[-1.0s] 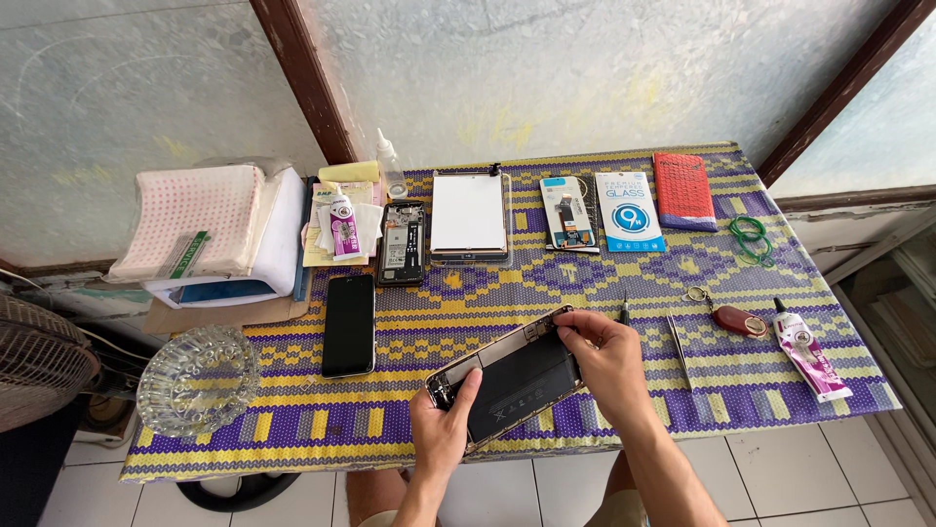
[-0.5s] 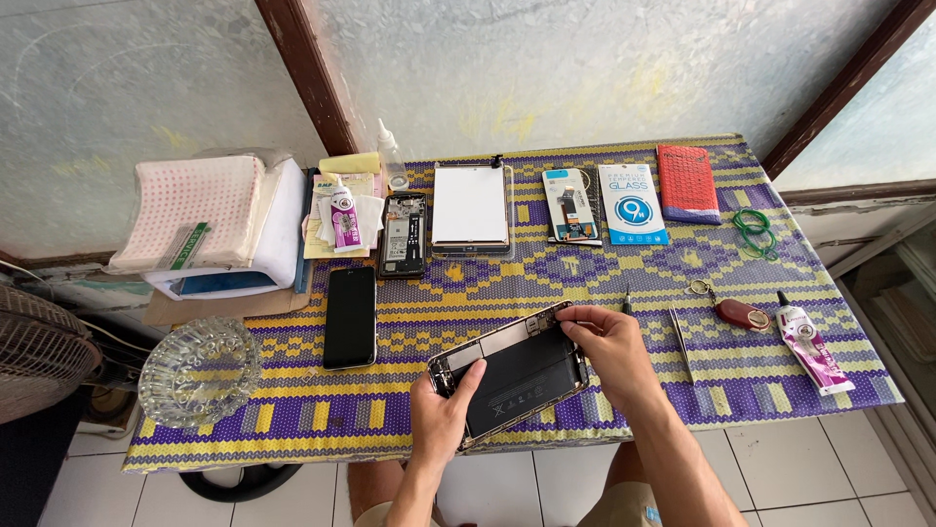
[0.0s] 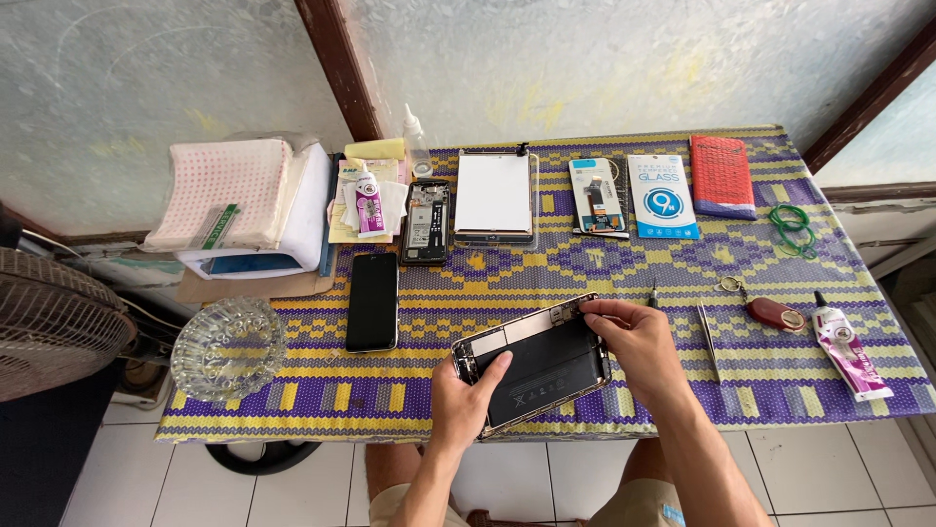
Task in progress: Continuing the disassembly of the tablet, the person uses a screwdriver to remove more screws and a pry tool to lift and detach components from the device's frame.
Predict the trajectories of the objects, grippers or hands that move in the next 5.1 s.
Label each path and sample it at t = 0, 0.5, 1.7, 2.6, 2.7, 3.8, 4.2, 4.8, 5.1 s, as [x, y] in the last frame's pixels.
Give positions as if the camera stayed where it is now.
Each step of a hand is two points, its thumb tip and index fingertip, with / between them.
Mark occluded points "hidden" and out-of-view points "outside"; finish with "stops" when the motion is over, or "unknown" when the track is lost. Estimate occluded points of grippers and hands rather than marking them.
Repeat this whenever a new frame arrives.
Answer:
opened tablet chassis with black battery: [535, 367] [536, 365] [534, 365] [537, 366] [539, 361] [570, 403] [579, 408] [572, 409] [563, 402]
left hand: [507, 364]/[501, 359] [507, 363]/[500, 362] [506, 358]/[499, 366] [516, 367]/[498, 366] [505, 369]/[488, 326] [499, 396]/[471, 323] [503, 399]/[478, 325] [508, 385]/[487, 345] [511, 377]/[479, 341]
right hand: [588, 323]/[579, 313] [592, 321]/[581, 317] [586, 324]/[588, 314] [588, 323]/[589, 315] [596, 323]/[597, 314] [657, 384]/[642, 370] [675, 393]/[678, 379] [659, 397]/[671, 381] [649, 432]/[674, 423]

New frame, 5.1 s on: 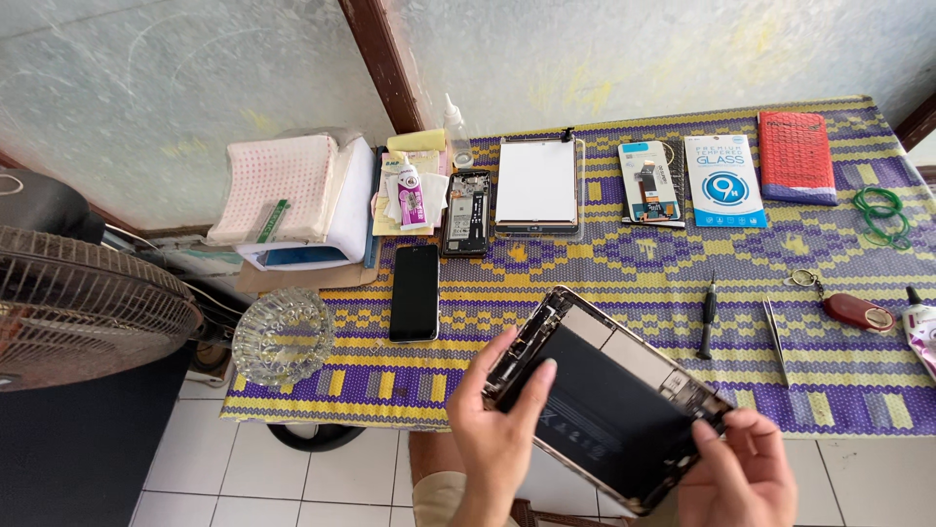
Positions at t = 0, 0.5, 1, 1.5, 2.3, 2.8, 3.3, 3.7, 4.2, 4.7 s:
opened tablet chassis with black battery: [607, 403] [601, 457] [587, 488] [589, 492] [581, 451] [570, 451] [569, 452] [571, 453] [560, 452] [541, 457]
left hand: [551, 377]/[518, 338] [559, 390]/[556, 362] [574, 409]/[578, 379] [595, 421]/[587, 383] [557, 389]/[542, 358] [554, 392]/[537, 367] [557, 396]/[537, 369] [562, 399]/[539, 371] [555, 392]/[544, 357] [575, 378]/[566, 348]
right hand: [703, 438]/[732, 430] [672, 419]/[663, 406] [597, 407]/[587, 397] [592, 402]/[586, 400] [625, 401]/[617, 359] [608, 450]/[595, 369] [621, 458]/[591, 373] [630, 451]/[593, 375] [625, 444]/[618, 363] [638, 397]/[617, 382]

